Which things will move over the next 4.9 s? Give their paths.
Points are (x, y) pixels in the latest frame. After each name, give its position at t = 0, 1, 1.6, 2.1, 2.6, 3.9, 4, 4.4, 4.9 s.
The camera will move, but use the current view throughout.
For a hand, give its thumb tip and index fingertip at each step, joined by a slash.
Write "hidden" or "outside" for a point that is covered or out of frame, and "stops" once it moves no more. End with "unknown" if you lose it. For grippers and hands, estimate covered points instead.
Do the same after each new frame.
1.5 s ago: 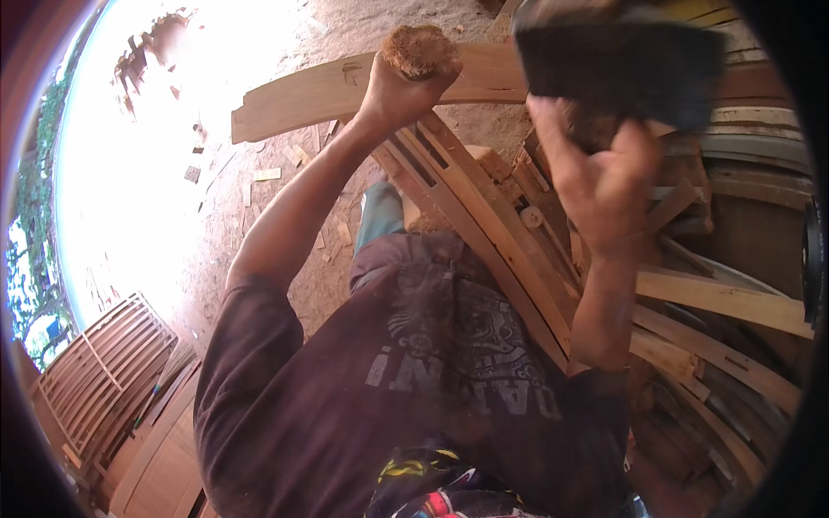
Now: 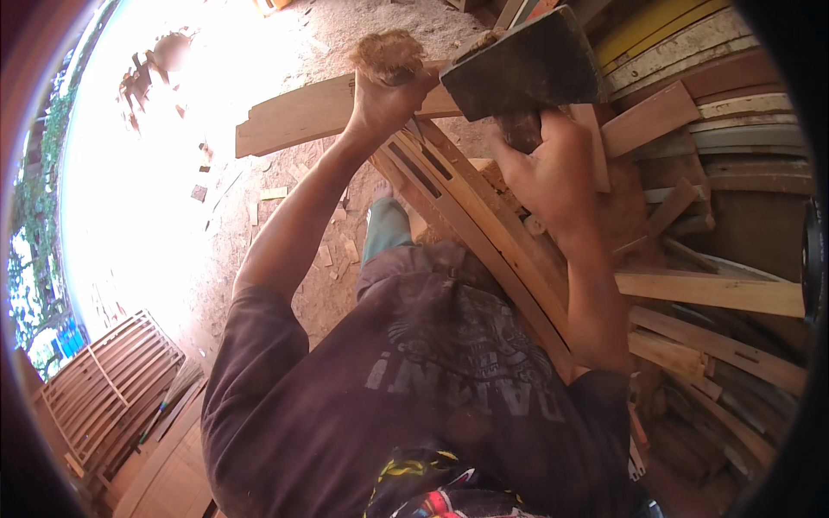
hatchet with dark metal head: (522, 84) (542, 94) (584, 82) (474, 74) (559, 109) (559, 191) (563, 196) (578, 220) (590, 199)
chisel with frayed wooden handle: (391, 70) (388, 64) (416, 86) (398, 117) (406, 79) (321, 128) (317, 136) (311, 154) (320, 75)
wide curved wooden plank: (347, 102) (347, 102) (347, 102) (347, 102) (347, 102) (391, 87) (378, 93) (368, 96) (377, 103)
left hand: (437, 71)/(426, 70) (442, 63)/(423, 76) (458, 97)/(448, 87) (444, 116)/(447, 97) (456, 91)/(444, 88) (326, 150)/(321, 96) (327, 159)/(312, 114) (327, 174)/(300, 125) (370, 61)/(345, 88)
right hand: (492, 128)/(504, 112) (508, 134)/(525, 124) (523, 111)/(539, 101) (468, 133)/(479, 119) (522, 149)/(539, 136) (521, 204)/(534, 214) (526, 208)/(537, 217) (543, 224)/(551, 232) (546, 202)/(555, 216)

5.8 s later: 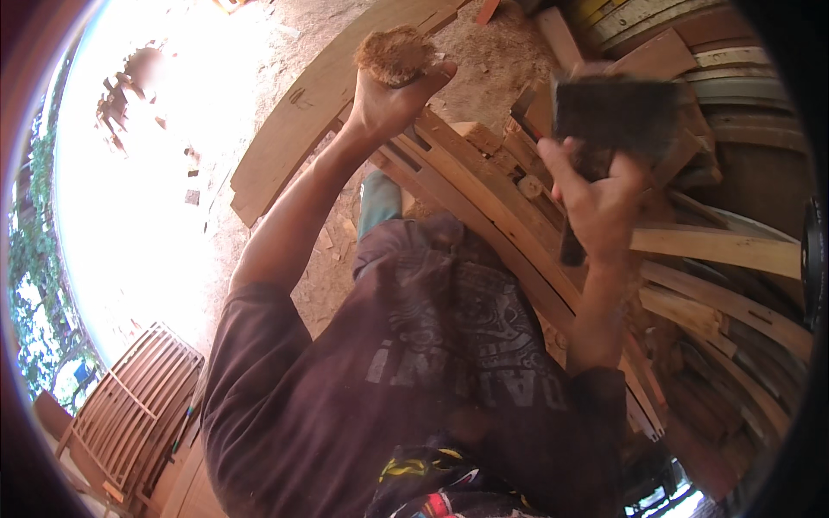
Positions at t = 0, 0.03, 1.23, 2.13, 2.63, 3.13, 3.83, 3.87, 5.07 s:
hatchet with dark metal head: (606, 132) (622, 122) (566, 112) (470, 73) (464, 77) (473, 87) (438, 99) (444, 106) (544, 142)
chisel with frayed wooden handle: (396, 67) (394, 68) (396, 67) (393, 103) (392, 122) (392, 120) hidden hidden (372, 76)
left hand: (451, 71)/(434, 69) (449, 74)/(433, 71) (454, 72)/(438, 70) (454, 95)/(448, 73) (457, 109)/(463, 83) (450, 115)/(454, 91) (454, 124)/(453, 101) (452, 124)/(450, 102) (440, 70)/(415, 89)
right hand: (549, 141)/(563, 148) (554, 128)/(570, 136) (522, 152)/(536, 134) (474, 134)/(499, 127) (474, 142)/(490, 122) (485, 147)/(496, 124) (472, 146)/(485, 129) (471, 146)/(485, 126) (506, 175)/(517, 165)

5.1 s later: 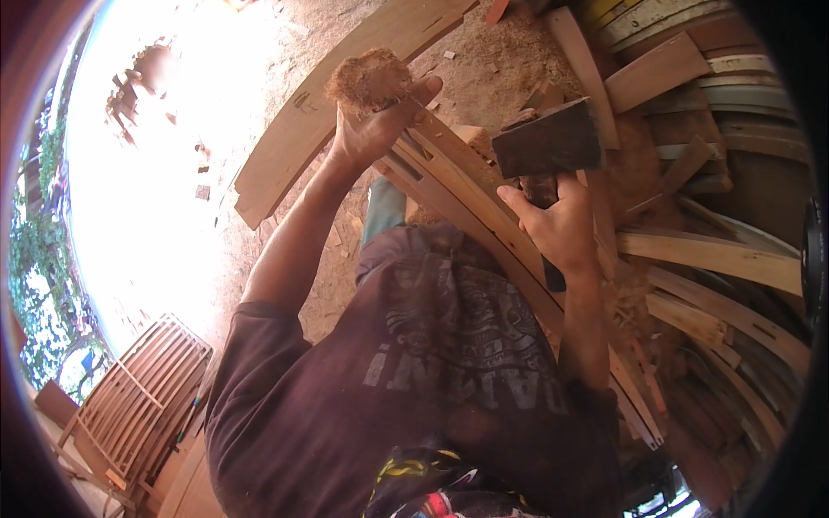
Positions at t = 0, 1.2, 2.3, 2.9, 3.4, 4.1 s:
hatchet with dark metal head: (547, 155) (525, 113) (467, 66) (570, 87) (437, 98) (518, 67)
chisel with frayed wooden handle: (372, 91) (342, 75) (403, 120) (383, 80) (380, 86) (376, 94)
left hand: (439, 84)/(415, 102) (399, 68)/(393, 65) (448, 123)/(444, 97) (430, 88)/(418, 91) (448, 105)/(442, 85) (427, 93)/(419, 93)
right hand: (507, 189)/(519, 178) (481, 167)/(495, 143) (462, 150)/(473, 133) (493, 156)/(527, 144) (462, 147)/(487, 134) (466, 138)/(507, 135)

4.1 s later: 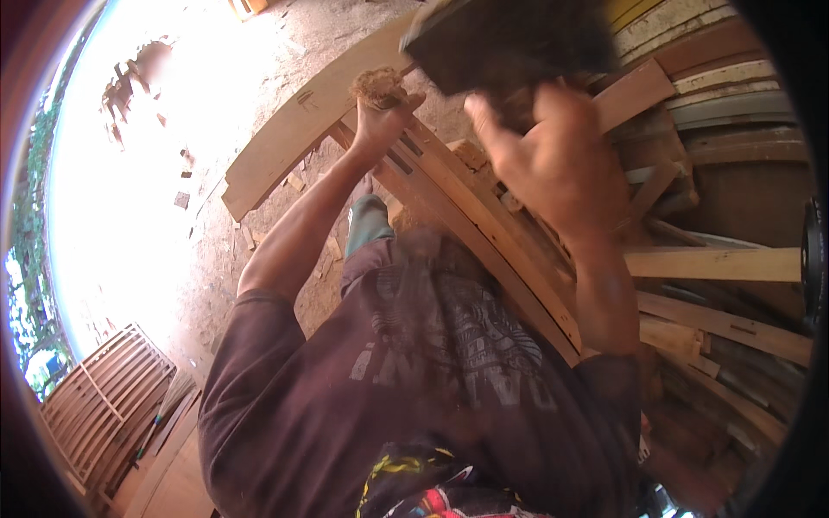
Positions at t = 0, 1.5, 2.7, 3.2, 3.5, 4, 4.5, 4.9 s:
hatchet with dark metal head: (512, 54) (445, 94) (544, 150) (436, 44) (394, 68) (400, 73) (431, 67) (512, 112)
chisel with frayed wooden handle: (380, 93) (407, 131) (376, 81) (365, 85) (352, 101) (368, 115) (369, 101) (356, 95)
left hand: (424, 97)/(417, 97) (450, 125)/(446, 119) (431, 74)/(407, 91) (413, 81)/(411, 75) (409, 93)/(408, 80) (409, 91)/(406, 75) (408, 108)/(403, 106) (402, 94)/(389, 106)
right hand: (468, 106)/(500, 109) (470, 131)/(482, 120) (501, 171)/(516, 156) (449, 103)/(457, 73) (424, 119)/(439, 94) (435, 120)/(444, 94) (453, 115)/(461, 89) (495, 155)/(504, 131)

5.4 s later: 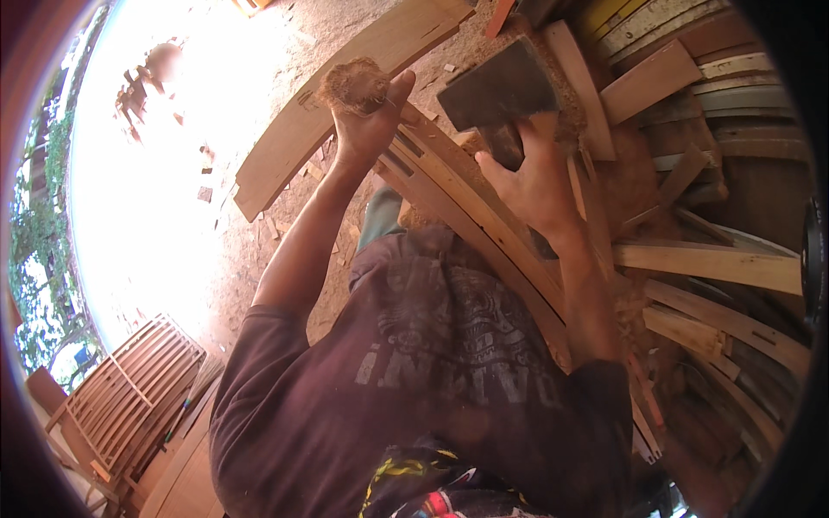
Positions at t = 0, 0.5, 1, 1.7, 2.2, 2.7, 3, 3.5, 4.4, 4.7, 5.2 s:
hatchet with dark metal head: (499, 101) (400, 78) (463, 85) (504, 49) (476, 43) (468, 41) (401, 28) (370, 68) (373, 42) (371, 69) (398, 95)
chisel with frayed wooden handle: (358, 93) (370, 124) (302, 79) (350, 81) (341, 51) (358, 68) (354, 81) (364, 112) (340, 91) (348, 107) (378, 133)
left hand: (410, 77)/(396, 94) (414, 106)/(413, 98) (356, 60)/(349, 76) (398, 70)/(380, 67) (390, 47)/(376, 52) (402, 59)/(391, 62) (401, 63)/(392, 57) (399, 88)/(400, 73) (392, 70)/(383, 63) (397, 85)/(394, 73) (403, 101)/(402, 89)
right hand: (484, 151)/(495, 122) (446, 129)/(450, 95) (465, 137)/(470, 101) (460, 110)/(475, 80) (462, 109)/(475, 76) (455, 98)/(466, 61) (415, 93)/(427, 51) (405, 102)/(413, 73) (409, 100)/(414, 65) (406, 116)/(412, 80) (434, 139)/(434, 103)

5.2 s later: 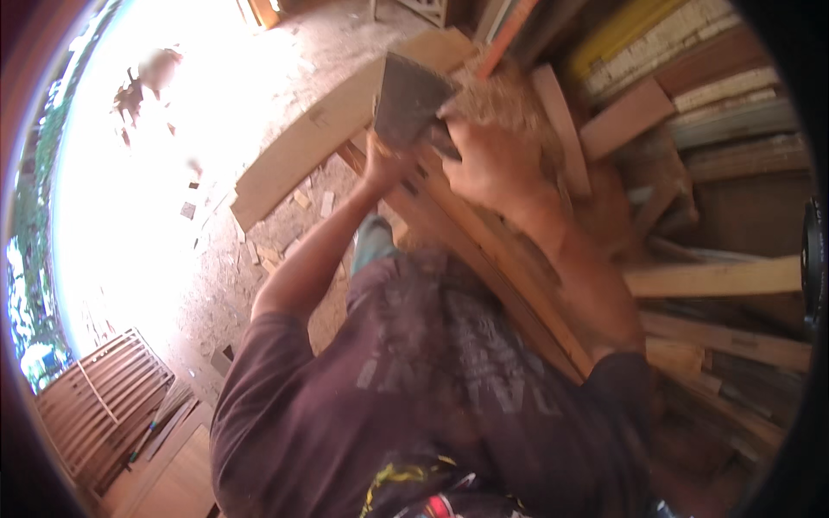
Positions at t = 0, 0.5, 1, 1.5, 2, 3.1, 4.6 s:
hatchet with dark metal head: (414, 106) (504, 108) (501, 75) (409, 67) (412, 91) (448, 90) (535, 154)
chisel with frayed wooden handle: (382, 145) (358, 72) (371, 94) (363, 114) (358, 130) (387, 124) (342, 78)
left hand: (408, 117)/(408, 106) (416, 62)/(398, 87) (421, 93)/(402, 106) (408, 101)/(409, 88) (391, 118)/(388, 105) (428, 128)/(421, 122) (402, 69)/(380, 95)
right hand: (444, 149)/(446, 117) (484, 155)/(495, 130) (481, 124)/(492, 97) (431, 122)/(441, 91) (443, 128)/(446, 101) (463, 151)/(468, 119) (506, 196)/(516, 173)

